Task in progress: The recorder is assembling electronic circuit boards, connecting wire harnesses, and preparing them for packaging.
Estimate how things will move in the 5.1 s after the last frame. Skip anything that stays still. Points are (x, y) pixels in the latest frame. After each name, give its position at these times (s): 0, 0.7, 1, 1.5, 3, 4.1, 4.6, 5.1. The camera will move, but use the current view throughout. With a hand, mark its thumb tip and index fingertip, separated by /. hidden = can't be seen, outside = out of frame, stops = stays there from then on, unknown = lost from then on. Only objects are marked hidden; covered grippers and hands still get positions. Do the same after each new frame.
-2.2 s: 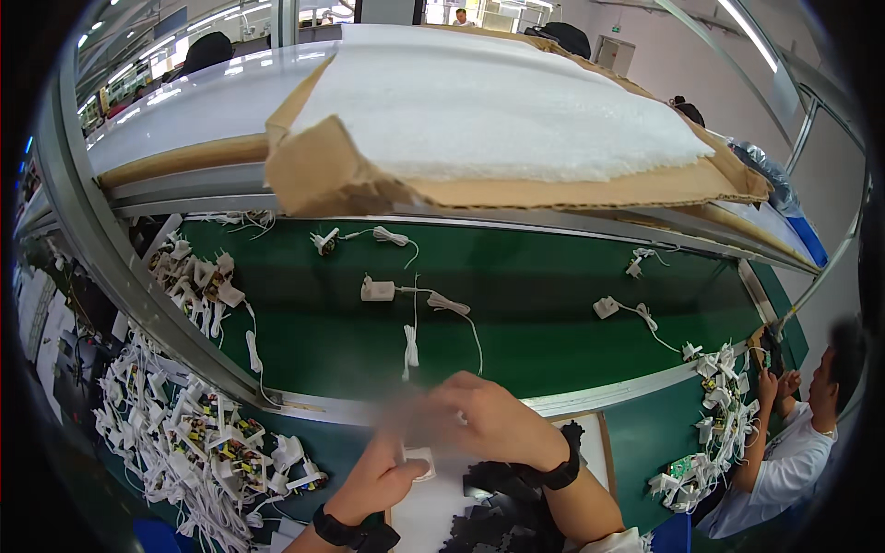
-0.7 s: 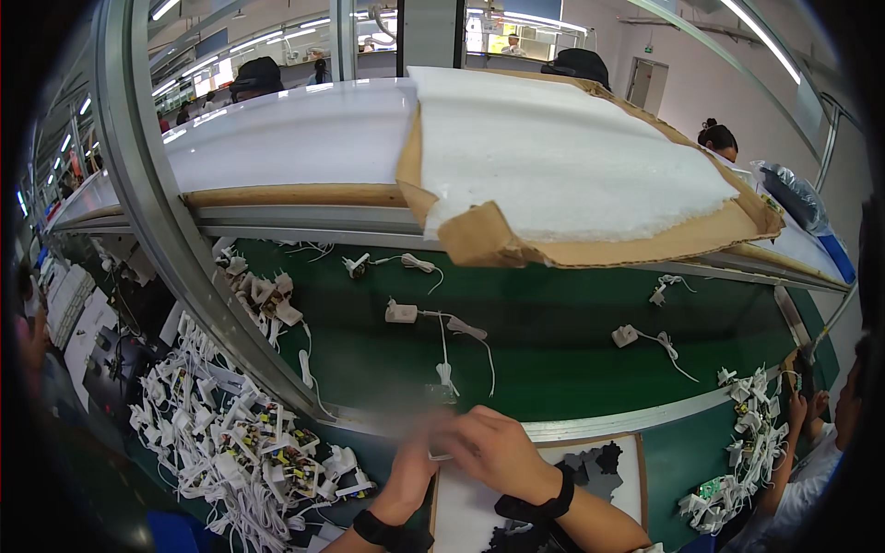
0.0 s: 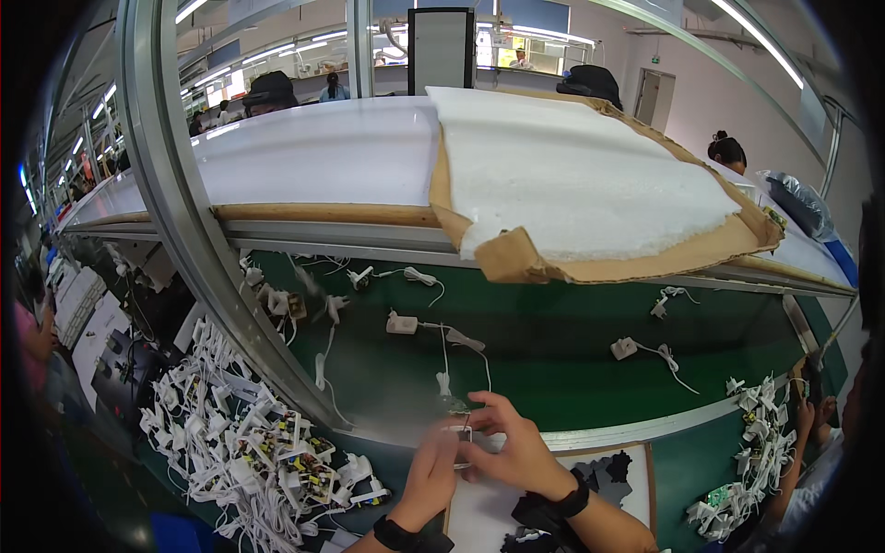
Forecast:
white power adapter with exposed circuit board and cable: (458, 440) (441, 448) (446, 452) (448, 454) (459, 468) stops
left hand: (449, 431)/(466, 425) (417, 420)/(429, 414) (429, 423)/(441, 416) (430, 428)/(448, 420) (444, 436)/(463, 431) (457, 438)/(461, 438) (439, 440)/(458, 436) (438, 445)/(459, 440)
right hand: (461, 448)/(468, 403) (472, 477)/(463, 449) (459, 460)/(455, 439) (466, 455)/(460, 434) (475, 465)/(462, 441) (449, 457)/(444, 423) (454, 447)/(443, 423) (459, 445)/(441, 426)

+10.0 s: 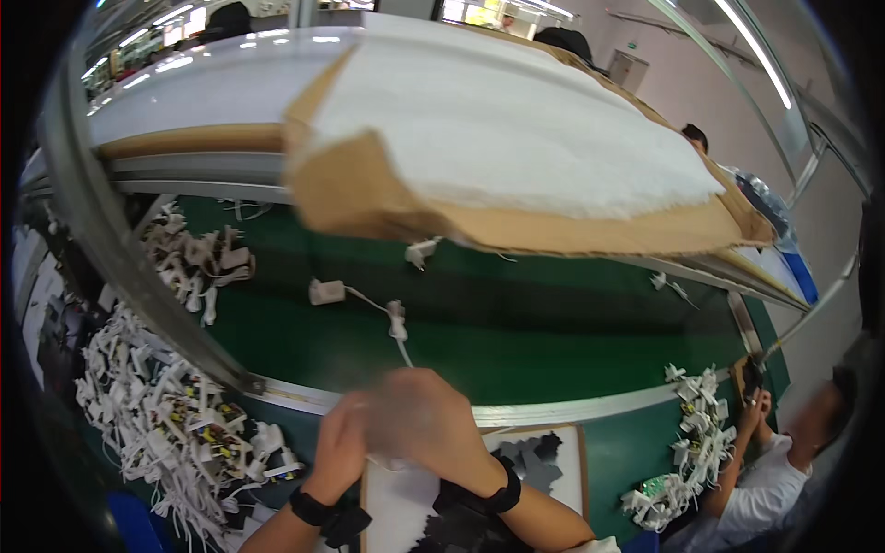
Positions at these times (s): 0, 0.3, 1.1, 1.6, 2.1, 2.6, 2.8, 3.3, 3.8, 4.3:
white power adapter with exposed circuit board and cable: (375, 429) (377, 418) (379, 421) (378, 424) (378, 426) (390, 418) (389, 417) (387, 414) (312, 449) hidden
right hand: (398, 407)/(389, 396) (682, 453)/(607, 515) (743, 451)/(699, 515) (718, 486)/(660, 542) (738, 449)/(687, 505) outside outside outside outside outside

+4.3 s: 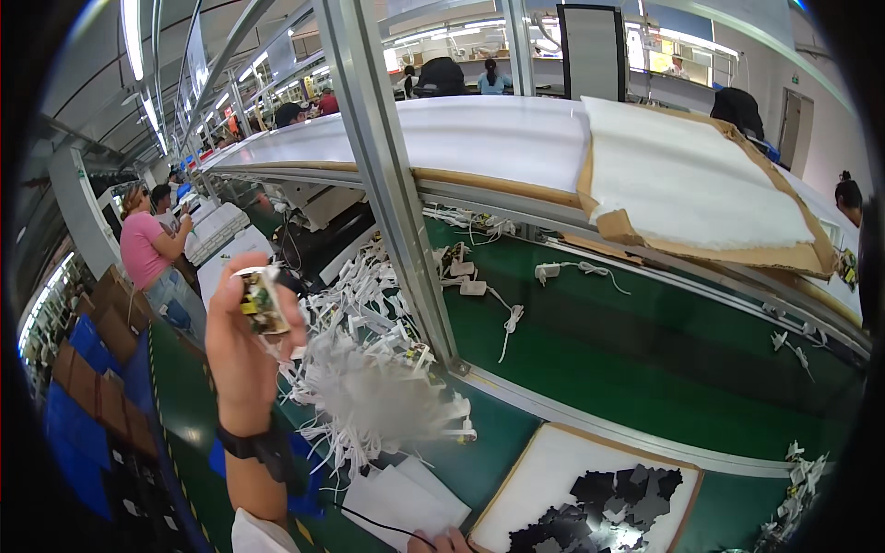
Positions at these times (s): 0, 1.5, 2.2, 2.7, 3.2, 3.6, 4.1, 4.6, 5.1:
tangled bunch of white power adapters: (384, 267) (384, 267) (384, 267) (384, 267) (384, 267) (384, 267) (390, 257) (395, 253) (393, 240)
left hand: (229, 271)/(263, 259) (347, 484)/(359, 472) (375, 285)/(343, 283) (384, 293)/(352, 290) (402, 306)/(357, 282) (411, 302)/(363, 282) (398, 297)/(372, 286) (383, 279)/(368, 269) (371, 225)/(358, 219)
right hand: outside/(411, 549) outside/(423, 535) (428, 544)/(433, 539) (428, 548)/(430, 538) (428, 544)/(429, 528) (433, 543)/(432, 530) (427, 544)/(426, 528) stops

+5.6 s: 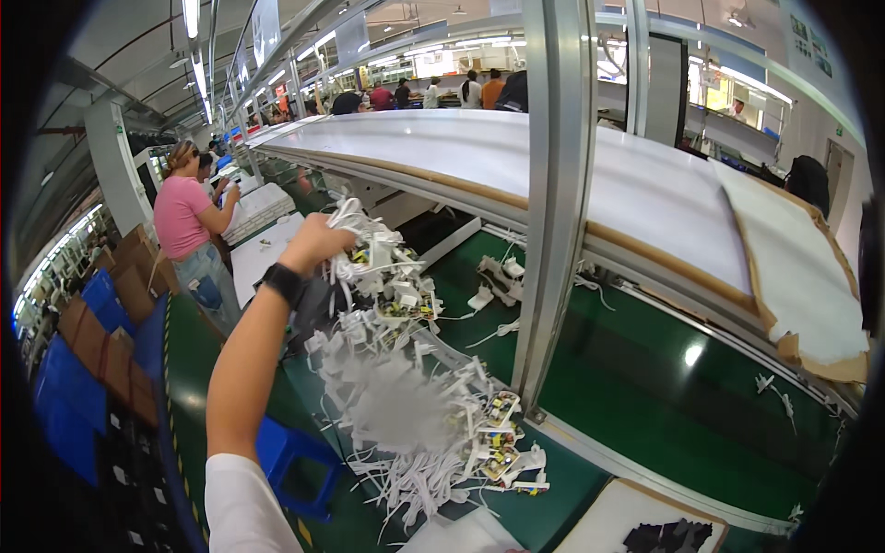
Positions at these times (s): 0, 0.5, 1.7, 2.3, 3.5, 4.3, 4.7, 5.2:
tangled bunch of white power adapters: (384, 274) (339, 366) (343, 364) (350, 366) (353, 353) stops
left hand: (350, 241)/(345, 242) (289, 394)/(286, 375) (309, 402)/(275, 370) (301, 385)/(301, 367) (445, 513)/(455, 495) unknown

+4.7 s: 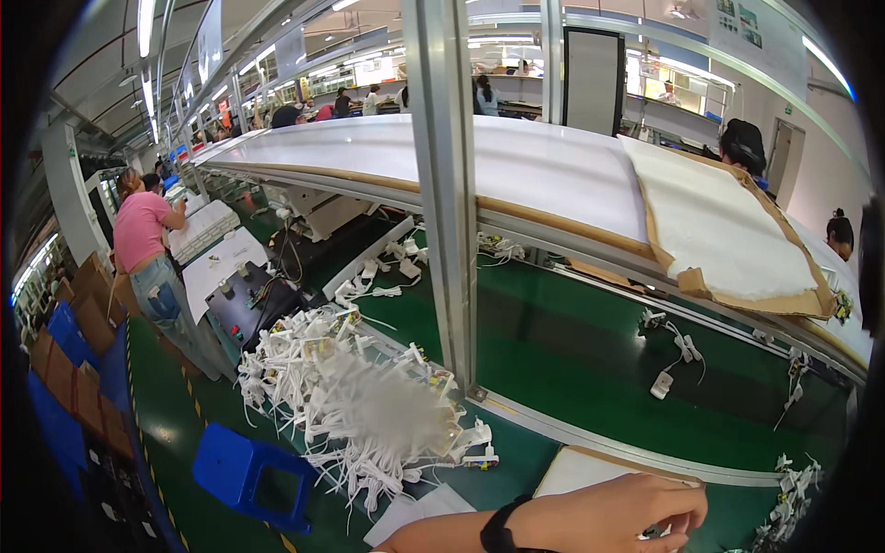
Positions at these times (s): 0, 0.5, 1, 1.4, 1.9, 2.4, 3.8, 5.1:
left hand: (681, 550)/(693, 531) (665, 533)/(671, 515) (670, 529)/(682, 505) (649, 476)/(659, 456) (633, 406)/(632, 397) (623, 380)/(622, 373) (593, 360)/(590, 357) (565, 345)/(573, 356)
right hand: outside outside outside outside (548, 513)/(538, 494) (529, 496)/(539, 476) (516, 509)/(531, 485) (508, 516)/(513, 494)

